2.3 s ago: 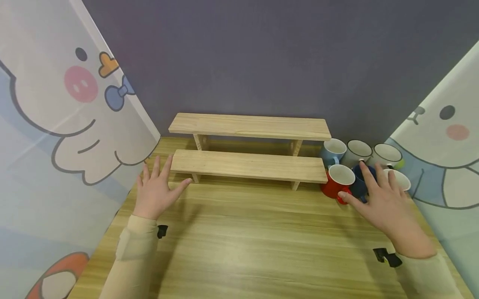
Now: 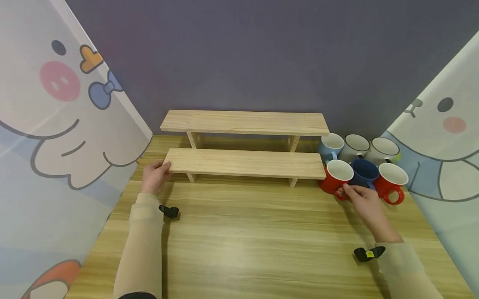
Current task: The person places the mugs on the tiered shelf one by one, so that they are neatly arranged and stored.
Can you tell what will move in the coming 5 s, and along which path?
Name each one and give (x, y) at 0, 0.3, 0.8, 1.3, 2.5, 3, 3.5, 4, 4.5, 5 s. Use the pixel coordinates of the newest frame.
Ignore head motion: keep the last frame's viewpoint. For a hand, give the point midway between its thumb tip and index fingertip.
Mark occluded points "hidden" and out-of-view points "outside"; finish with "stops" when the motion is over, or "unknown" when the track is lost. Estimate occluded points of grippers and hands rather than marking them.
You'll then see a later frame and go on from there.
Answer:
red mug with white interior: (336, 177) (336, 177) (336, 176) (342, 176) (325, 118) (312, 107) (305, 108) stops
right hand: (348, 189) (347, 189) (347, 190) (351, 190) (332, 126) (315, 107) (306, 108) (306, 109) (317, 112) (343, 130)

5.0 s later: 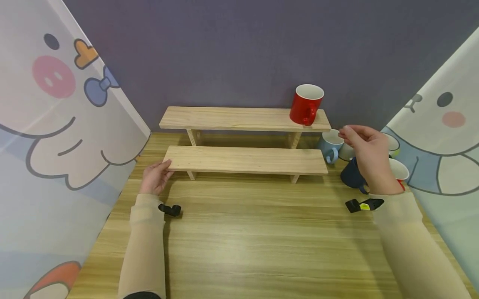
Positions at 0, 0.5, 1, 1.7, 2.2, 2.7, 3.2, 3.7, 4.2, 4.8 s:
dark blue mug: (352, 174) (352, 174) (352, 174) (352, 174) (352, 174) (371, 170) (372, 170) (373, 171) (387, 166) hidden
right hand: (347, 126) (372, 146) (386, 165) (385, 182) (375, 185) (373, 184) (372, 186) (370, 187) (374, 183) (370, 179)

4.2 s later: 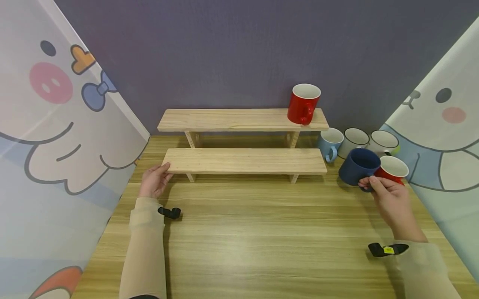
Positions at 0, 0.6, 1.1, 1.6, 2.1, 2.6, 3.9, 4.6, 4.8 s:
dark blue mug: (359, 167) (351, 162) (335, 160) (308, 159) (280, 154) (256, 140) (243, 105) stops
right hand: (372, 181) (368, 178) (352, 176) (324, 174) (292, 165) (264, 150) (238, 110) stops

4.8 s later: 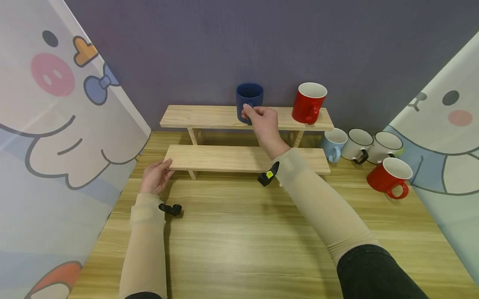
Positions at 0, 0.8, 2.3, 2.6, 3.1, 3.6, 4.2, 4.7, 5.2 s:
right hand: (243, 106) (257, 114) (326, 146) (345, 151) (372, 159) (397, 166) (421, 179) (408, 190) (400, 189)

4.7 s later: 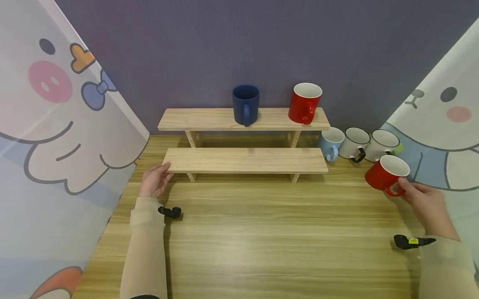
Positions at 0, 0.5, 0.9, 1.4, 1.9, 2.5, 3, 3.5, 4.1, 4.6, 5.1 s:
red mug with white interior: (387, 173) (387, 173) (387, 174) (386, 171) (380, 165) (360, 162) (335, 161) (301, 162) (256, 166) (220, 159) (196, 137)
right hand: (406, 187) (398, 187) (398, 187) (401, 184) (395, 179) (378, 176) (353, 177) (319, 177) (273, 180) (233, 172) (198, 149)

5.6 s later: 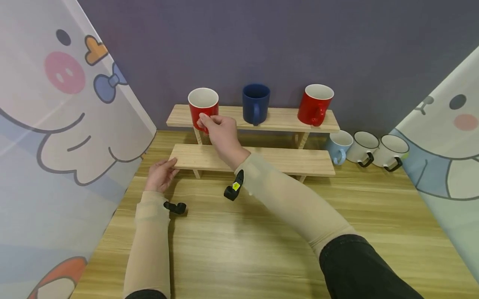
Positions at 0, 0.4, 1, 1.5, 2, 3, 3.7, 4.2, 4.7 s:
right hand: (195, 116) (191, 105) (189, 104) (190, 104) (195, 106) (225, 127) (273, 144) (310, 148) (346, 148)

